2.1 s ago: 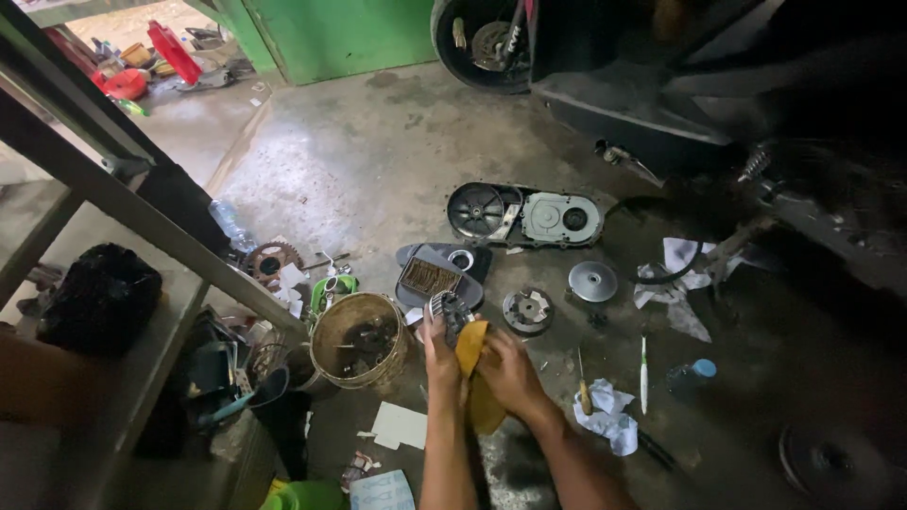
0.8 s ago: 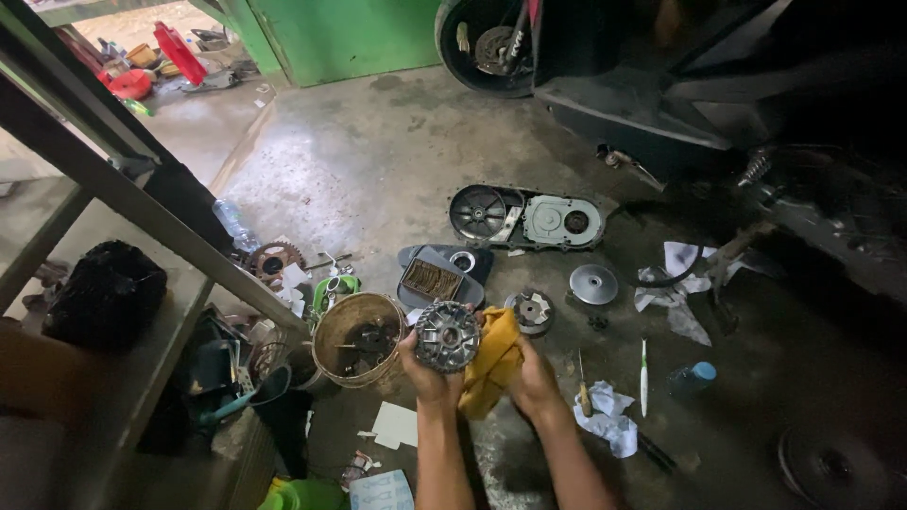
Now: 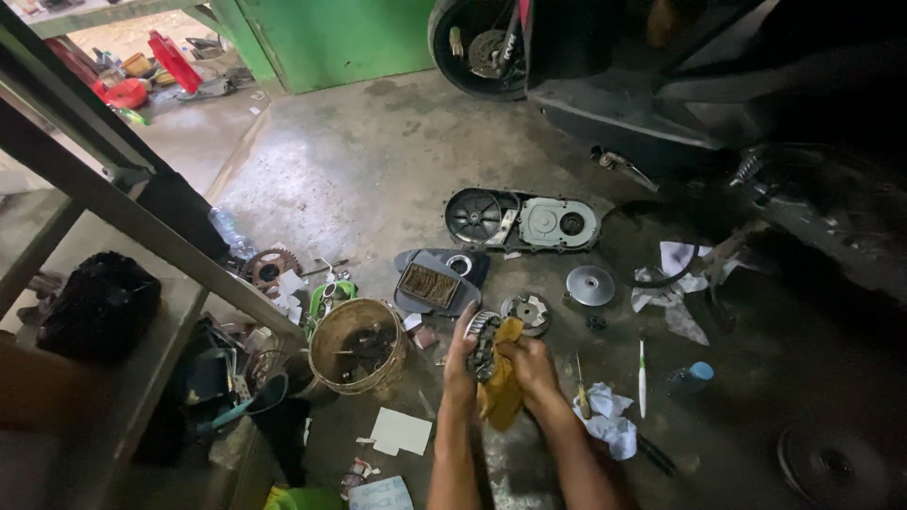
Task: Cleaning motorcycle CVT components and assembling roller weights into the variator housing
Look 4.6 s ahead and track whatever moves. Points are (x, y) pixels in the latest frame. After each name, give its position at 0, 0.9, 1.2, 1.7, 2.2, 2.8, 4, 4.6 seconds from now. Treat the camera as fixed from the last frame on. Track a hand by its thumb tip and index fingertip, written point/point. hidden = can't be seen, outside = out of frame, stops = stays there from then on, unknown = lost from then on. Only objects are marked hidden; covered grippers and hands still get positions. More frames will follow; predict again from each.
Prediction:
round metal variator housing: (482, 344) (474, 341) (473, 344) (441, 344) (434, 341) (445, 347) (450, 337) (442, 349)
yellow cleaning cloth: (502, 375) (497, 373) (495, 371) (487, 372) (488, 349) (472, 375) (471, 371) (489, 362)
left hand: (477, 342)/(473, 301) (457, 335)/(454, 297) (453, 322)/(473, 306) (409, 337)/(428, 305) (403, 335)/(417, 312) (423, 345)/(434, 318) (431, 341)/(432, 311) (406, 335)/(435, 309)
right hand: (488, 344)/(495, 356) (495, 351)/(500, 361) (493, 346)/(492, 339) (496, 352)/(499, 356) (485, 364)/(486, 346) (470, 378)/(470, 370) (467, 375)/(461, 369) (511, 337)/(499, 326)

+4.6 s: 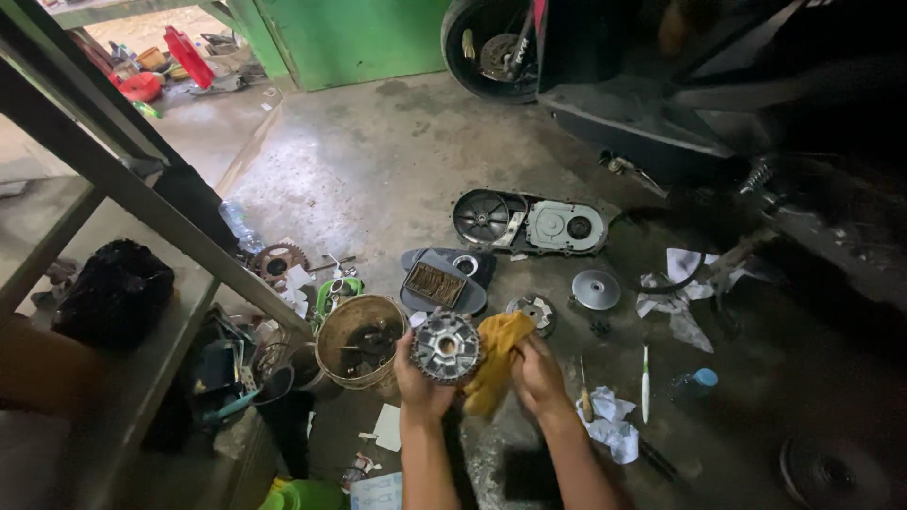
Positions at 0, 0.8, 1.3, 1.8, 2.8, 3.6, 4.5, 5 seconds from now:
round metal variator housing: (446, 347) (484, 367) (481, 364) (474, 362) (462, 349) (471, 347) (480, 353) (485, 344)
yellow cleaning cloth: (493, 361) (501, 402) (504, 395) (501, 397) (485, 344) (497, 367) (498, 384) (501, 375)
left hand: (411, 333)/(441, 307) (469, 335)/(477, 325) (462, 331)/(481, 342) (444, 328)/(483, 346) (434, 330)/(450, 317) (452, 326)/(470, 319) (471, 328)/(481, 320) (494, 337)/(486, 314)
right hand: (515, 336)/(503, 326) (507, 364)/(495, 354) (507, 365)/(496, 342) (502, 358)/(500, 358) (484, 364)/(483, 347) (495, 359)/(487, 349) (497, 364)/(491, 350) (501, 357)/(488, 341)

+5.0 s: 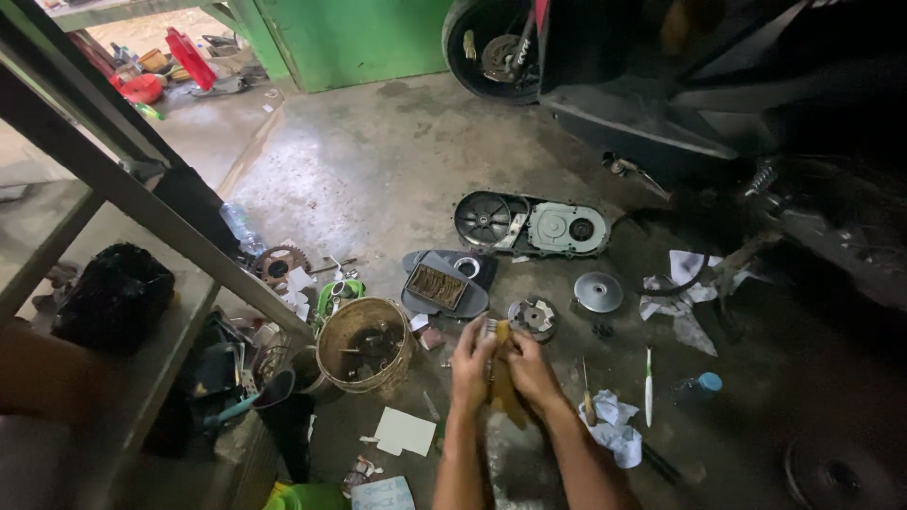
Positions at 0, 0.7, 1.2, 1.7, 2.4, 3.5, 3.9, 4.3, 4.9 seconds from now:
round metal variator housing: (488, 344) (502, 345) (494, 353) (487, 357) (496, 350) (447, 330) (456, 327) stops
yellow cleaning cloth: (503, 375) (522, 380) (512, 371) (510, 372) (509, 378) (478, 344) (476, 382) (476, 385) (480, 350)
left hand: (496, 338)/(488, 314) (514, 349)/(503, 319) (483, 323)/(488, 317) (481, 333)/(474, 306) (485, 323)/(475, 312) (425, 334)/(449, 304) (442, 336)/(450, 318) (434, 326)/(450, 311) (436, 325)/(460, 301)
right hand: (503, 358)/(490, 341) (522, 346)/(511, 341) (521, 349)/(522, 336) (513, 350)/(512, 333) (511, 347)/(505, 343) (483, 361)/(476, 342) (471, 374)/(466, 342) (475, 365)/(474, 346) (480, 357)/(472, 341)

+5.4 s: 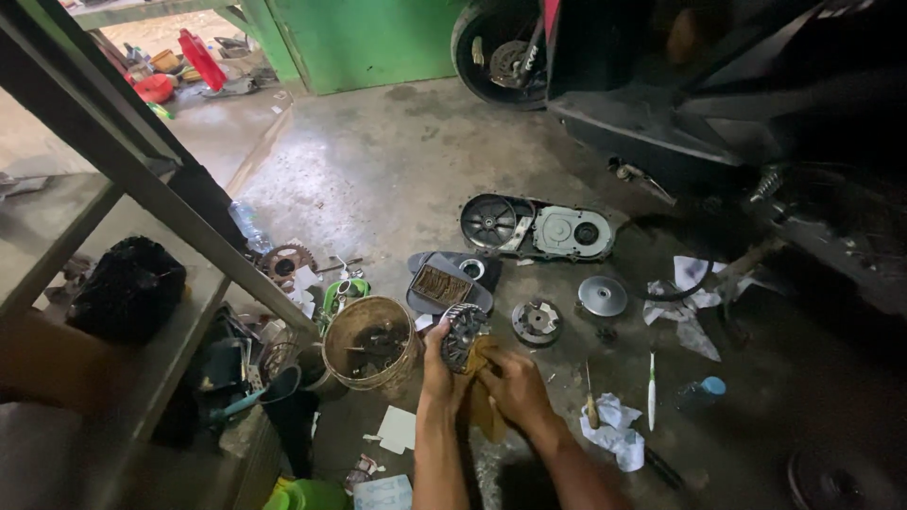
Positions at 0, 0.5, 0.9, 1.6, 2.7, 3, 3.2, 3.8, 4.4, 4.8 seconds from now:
round metal variator housing: (463, 337) (457, 342) (447, 338) (478, 345) (480, 357) (480, 355) (476, 357) (476, 358) stops
yellow cleaning cloth: (480, 382) (480, 380) (481, 381) (490, 389) (499, 389) (498, 387) (496, 385) (501, 388) stops
left hand: (442, 326)/(462, 318) (436, 330)/(454, 321) (423, 331)/(443, 310) (470, 347)/(478, 310) (470, 348)/(468, 313) (468, 346)/(466, 315) (464, 347)/(463, 318) (461, 341)/(471, 324) stops
right hand: (483, 373)/(483, 353) (480, 379)/(472, 356) (494, 368)/(491, 347) (497, 353)/(490, 340) (495, 355)/(492, 339) (502, 357)/(497, 346) (499, 360)/(489, 341) (503, 361)/(497, 346) (498, 365)/(493, 352) (498, 368)/(497, 352)

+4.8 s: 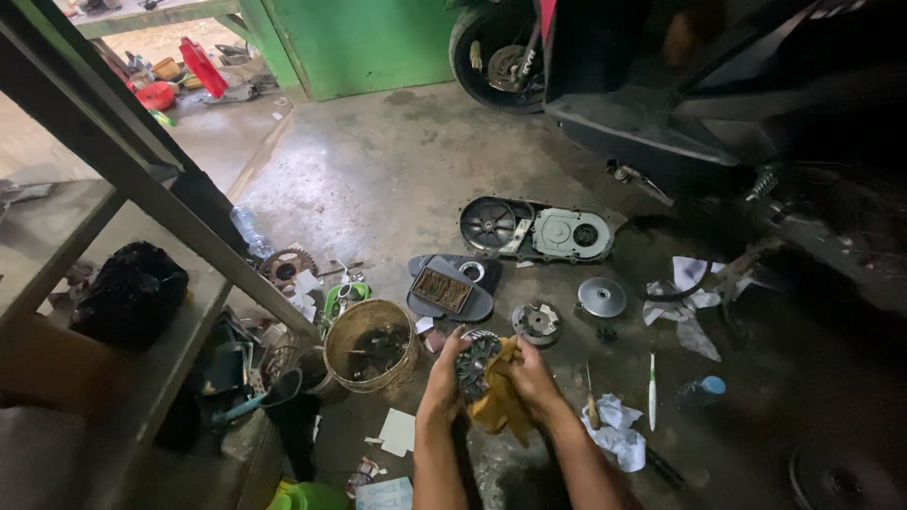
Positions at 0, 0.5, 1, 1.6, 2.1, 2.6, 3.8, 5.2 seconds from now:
round metal variator housing: (476, 364) (467, 358) (480, 362) (467, 352) (446, 350) (457, 346) stops
yellow cleaning cloth: (500, 394) (498, 392) (504, 387) (491, 398) (490, 380) (485, 381) (500, 359) (483, 390)
left hand: (461, 341)/(468, 328) (447, 337)/(456, 330) (472, 342)/(468, 327) (451, 336)/(467, 335) (411, 342)/(436, 306) (441, 345)/(445, 308) (412, 329)/(437, 297) (426, 322)/(448, 317)
right hand: (497, 368)/(496, 352) (511, 365)/(498, 349) (496, 370)/(495, 344) (491, 372)/(476, 359) (494, 347)/(490, 332) (486, 366)/(478, 349) (532, 328)/(512, 326) (473, 362)/(477, 367)

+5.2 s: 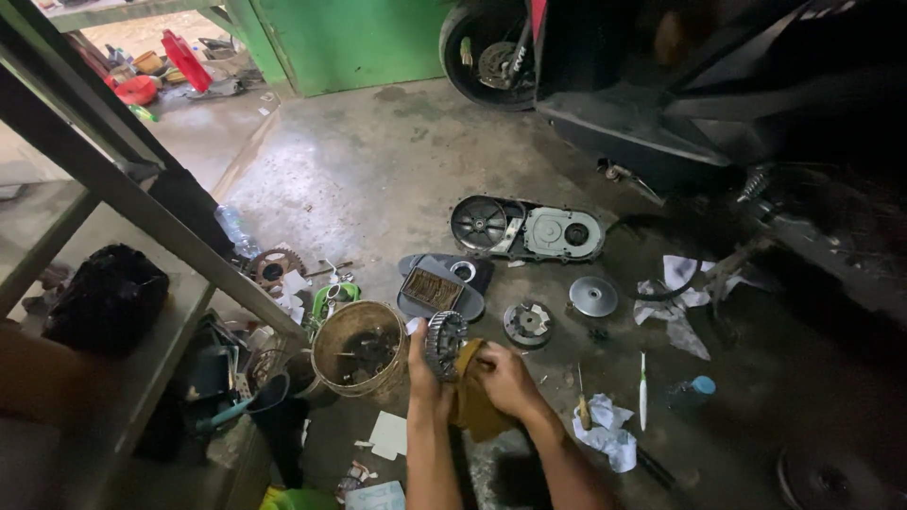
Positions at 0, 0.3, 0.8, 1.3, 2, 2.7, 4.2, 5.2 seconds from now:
round metal variator housing: (445, 346) (434, 343) (469, 346) (452, 347) (461, 350) (456, 348) (455, 347) (441, 352)
yellow cleaning cloth: (476, 392) (472, 380) (480, 388) (478, 373) (483, 388) (476, 394) (485, 370) (472, 384)
left hand: (418, 324)/(440, 319) (394, 323)/(422, 308) (456, 332)/(462, 305) (425, 338)/(443, 298) (448, 337)/(451, 306) (442, 337)/(448, 309) (432, 340)/(442, 303) (413, 344)/(432, 305)
right hand: (466, 364)/(470, 369) (483, 357)/(484, 336) (481, 354)/(480, 351) (485, 351)/(481, 326) (480, 351)/(475, 346) (475, 349)/(478, 361) (509, 341)/(493, 338) (468, 356)/(466, 353)

